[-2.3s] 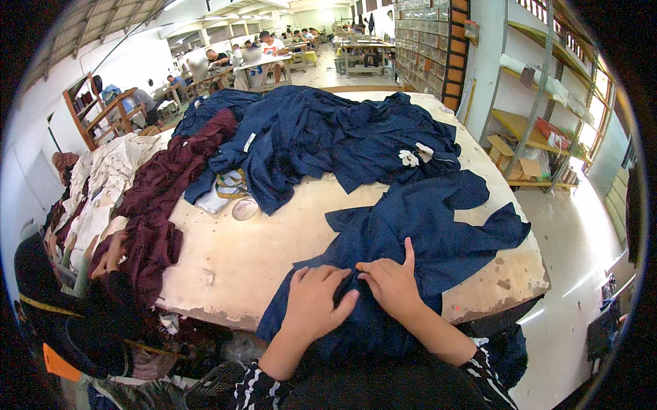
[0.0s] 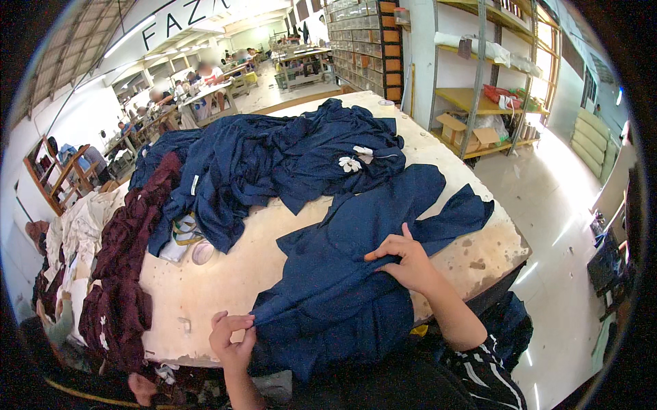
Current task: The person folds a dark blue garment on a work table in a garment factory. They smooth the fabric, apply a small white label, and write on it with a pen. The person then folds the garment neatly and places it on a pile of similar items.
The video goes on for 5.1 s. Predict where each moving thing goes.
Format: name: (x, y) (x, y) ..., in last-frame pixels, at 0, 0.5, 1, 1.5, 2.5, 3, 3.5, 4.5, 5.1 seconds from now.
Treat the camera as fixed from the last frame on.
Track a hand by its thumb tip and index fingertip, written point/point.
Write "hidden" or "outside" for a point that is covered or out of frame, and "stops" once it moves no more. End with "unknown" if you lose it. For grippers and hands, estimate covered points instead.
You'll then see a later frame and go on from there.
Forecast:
dark blue garment: (354, 275) (347, 274) (341, 273) (337, 277) (340, 279) (340, 273) (342, 272) (328, 271) (340, 265)
left hand: (250, 326)/(248, 324) (245, 321)/(242, 319) (249, 323)/(244, 325) (252, 325)/(241, 325) (256, 330)/(251, 335) (247, 323)/(244, 326) (245, 321)/(242, 324) (253, 285)/(236, 275) (243, 282)/(241, 274)
right hand: (378, 271)/(369, 260) (375, 269)/(363, 264) (385, 273)/(371, 251) (370, 271)/(361, 262) (344, 273)/(333, 269) (360, 302)/(351, 284) (363, 286)/(357, 282) (360, 241)/(356, 230) (354, 241)/(351, 237)

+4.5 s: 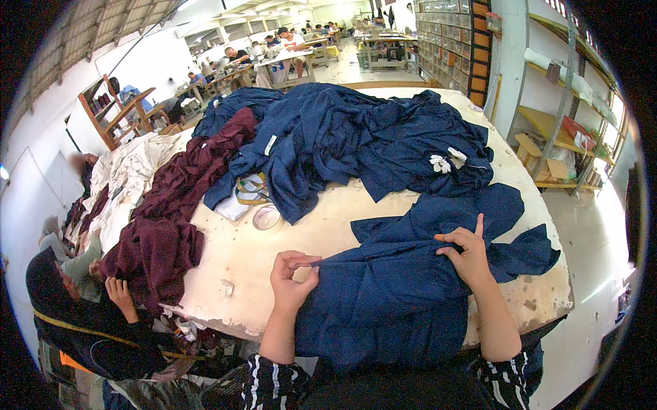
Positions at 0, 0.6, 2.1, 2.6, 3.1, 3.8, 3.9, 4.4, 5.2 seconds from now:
dark blue garment: (400, 275) (414, 272) (427, 277) (428, 275) (436, 271) (347, 279) (350, 278) (360, 277) (375, 277)
left hand: (316, 269)/(302, 255) (307, 263)/(308, 255) (418, 264)/(417, 255) (416, 263)/(418, 252) (417, 285)/(429, 281) (198, 253)/(198, 238) (248, 236)/(245, 226) (288, 240)/(293, 241) (299, 241)/(303, 229)
right hand: (438, 252)/(437, 240) (433, 251)/(431, 245) (430, 265)/(434, 260) (437, 269)/(437, 237) (436, 273)/(425, 262) (501, 212)/(497, 214) (511, 203)/(510, 203) (471, 219)/(462, 222) (539, 254)/(542, 251)

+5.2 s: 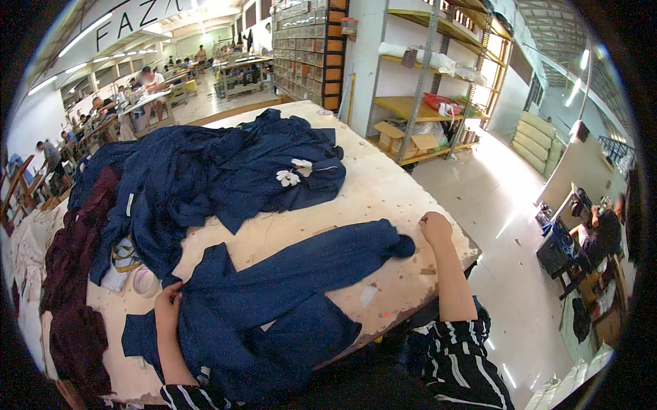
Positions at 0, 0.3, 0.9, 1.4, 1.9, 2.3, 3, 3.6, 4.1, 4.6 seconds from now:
right hand: (418, 223)/(420, 219) (391, 242)/(390, 232) (389, 231)/(382, 222) (392, 206)/(396, 216) (351, 244)/(355, 215) (320, 331)/(325, 326) (341, 298)/(342, 285) (387, 277)/(385, 260) (424, 238)/(422, 238) (418, 251)/(410, 245)

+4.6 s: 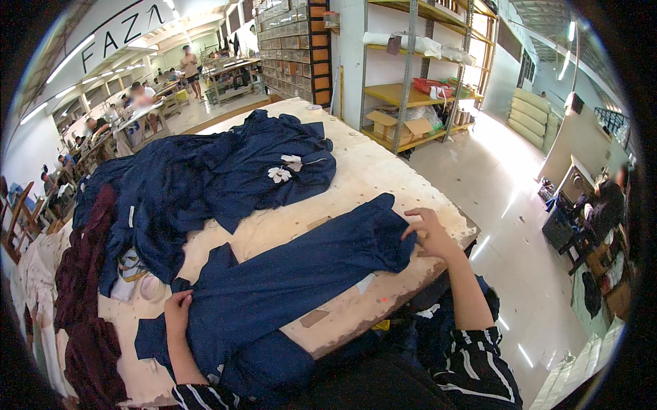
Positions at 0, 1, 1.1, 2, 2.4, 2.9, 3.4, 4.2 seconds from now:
dark blue garment: (265, 295) (267, 299) (268, 298) (251, 294) (253, 299) (256, 299) (256, 297) (282, 283)
left hand: (188, 298)/(189, 292) (187, 299)/(187, 293) (188, 298)/(188, 292) (186, 299)/(186, 293) (186, 299)/(186, 294) (188, 297)/(188, 292) (186, 298)/(185, 293) (201, 254)/(201, 247)
right hand: (416, 234)/(407, 228) (433, 209)/(423, 213) (428, 223)/(422, 231) (393, 154)/(402, 156) (373, 200)/(380, 198) (378, 190)/(379, 188) (384, 189)/(383, 174) (442, 140)/(450, 134)

